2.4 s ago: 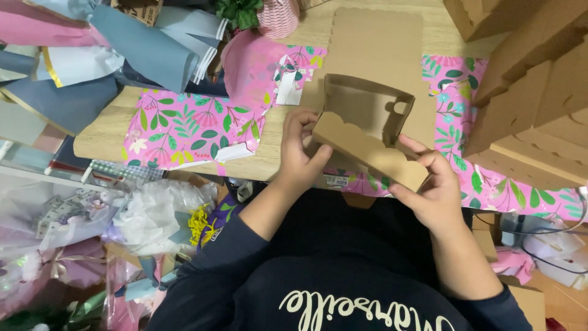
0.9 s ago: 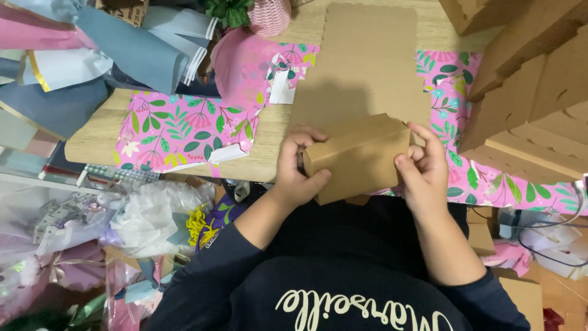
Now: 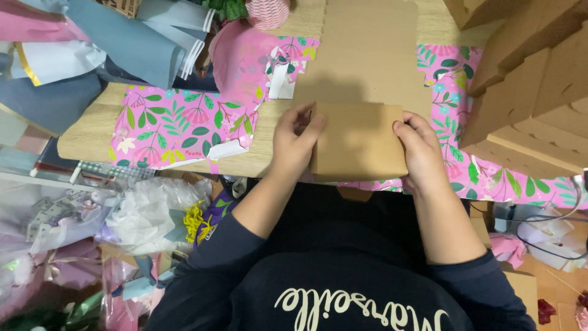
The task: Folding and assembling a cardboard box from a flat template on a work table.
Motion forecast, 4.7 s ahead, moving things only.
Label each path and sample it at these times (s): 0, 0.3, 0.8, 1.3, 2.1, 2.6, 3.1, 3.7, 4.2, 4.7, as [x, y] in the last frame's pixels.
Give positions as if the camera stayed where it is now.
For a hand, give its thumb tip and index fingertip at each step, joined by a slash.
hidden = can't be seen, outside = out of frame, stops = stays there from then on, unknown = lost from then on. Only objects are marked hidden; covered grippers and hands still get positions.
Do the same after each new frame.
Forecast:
brown cardboard box with scalloped lid: [359, 141] [361, 136] [361, 136] [363, 139] [371, 193] [367, 188] [369, 185] [375, 179] [379, 170] [387, 172]
left hand: [324, 116]/[314, 105] [331, 118]/[319, 106] [326, 119]/[318, 108] [323, 121]/[323, 111] [364, 180]/[364, 166] [373, 199]/[378, 189] [379, 215]/[370, 209] [372, 224]/[381, 169] [373, 212]/[374, 164] [366, 210]/[378, 177]
right hand: [398, 125]/[393, 117] [403, 119]/[399, 113] [401, 121]/[397, 115] [402, 123]/[398, 115] [406, 187]/[375, 122] [404, 207]/[380, 133] [382, 235]/[382, 140] [393, 253]/[402, 164] [397, 237]/[397, 163] [389, 238]/[405, 174]

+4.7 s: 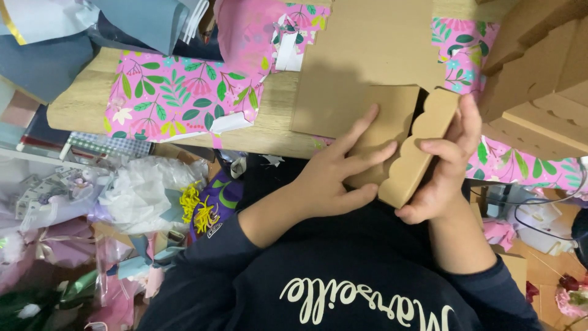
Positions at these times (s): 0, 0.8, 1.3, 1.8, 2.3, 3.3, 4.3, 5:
brown cardboard box with scalloped lid: [401, 143] [398, 119] [397, 95] [401, 109] [419, 135] [391, 178] [374, 211] [384, 193]
left hand: [376, 184]/[393, 148] [336, 138]/[314, 96] [345, 139]/[302, 98] [343, 111]/[341, 78] [362, 135]/[390, 102] [356, 156]/[376, 173] [367, 181]/[373, 169] [356, 180]/[371, 139]
right hand: [400, 211]/[421, 145] [479, 168]/[521, 109] [424, 125]/[440, 110] [419, 118]/[449, 91] [444, 123]/[432, 106] [396, 192]/[391, 130] [383, 183]/[370, 166] [401, 164]/[390, 152]

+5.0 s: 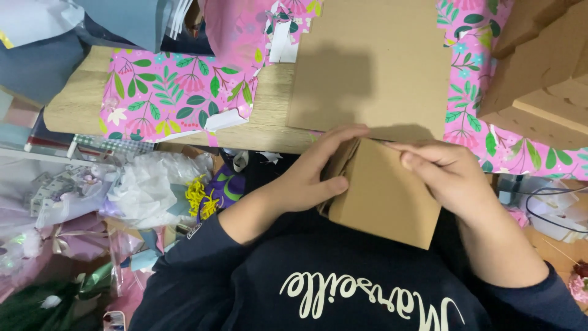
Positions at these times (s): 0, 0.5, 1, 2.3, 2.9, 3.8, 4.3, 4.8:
brown cardboard box with scalloped lid: [382, 193] [377, 162] [385, 152] [384, 73] [393, 36] [390, 41] [420, 15] [404, 30]
left hand: [350, 183]/[367, 136] [354, 200]/[350, 111] [334, 200]/[340, 126] [329, 66]/[325, 21] [340, 16]/outside [318, 35]/[338, 5] [339, 68]/outside [339, 56]/outside
right hand: [401, 160]/[390, 147] [419, 216]/[401, 117] [461, 151]/[428, 147] [405, 90]/[418, 18] [453, 46]/[447, 7] [453, 47]/[444, 3] [478, 25]/outside [449, 47]/[458, 51]

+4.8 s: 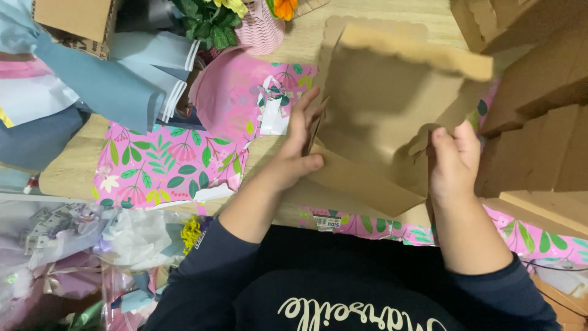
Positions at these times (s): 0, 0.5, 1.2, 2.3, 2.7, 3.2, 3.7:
brown cardboard box with scalloped lid: [390, 121] [363, 149] [369, 146] [365, 142] [362, 140] [376, 151] [392, 162]
left hand: [324, 158]/[318, 92] [301, 126]/[328, 129] [284, 133]/[317, 86] [320, 140]/[322, 124] [340, 176]/[334, 124] [359, 203]/[359, 148] [360, 213]/[370, 196]
right hand: [437, 132]/[446, 136] [416, 197]/[416, 126] [396, 192]/[421, 121] [336, 187]/[357, 155] [340, 170]/[362, 151] [362, 194]/[404, 134] [339, 212]/[375, 179]

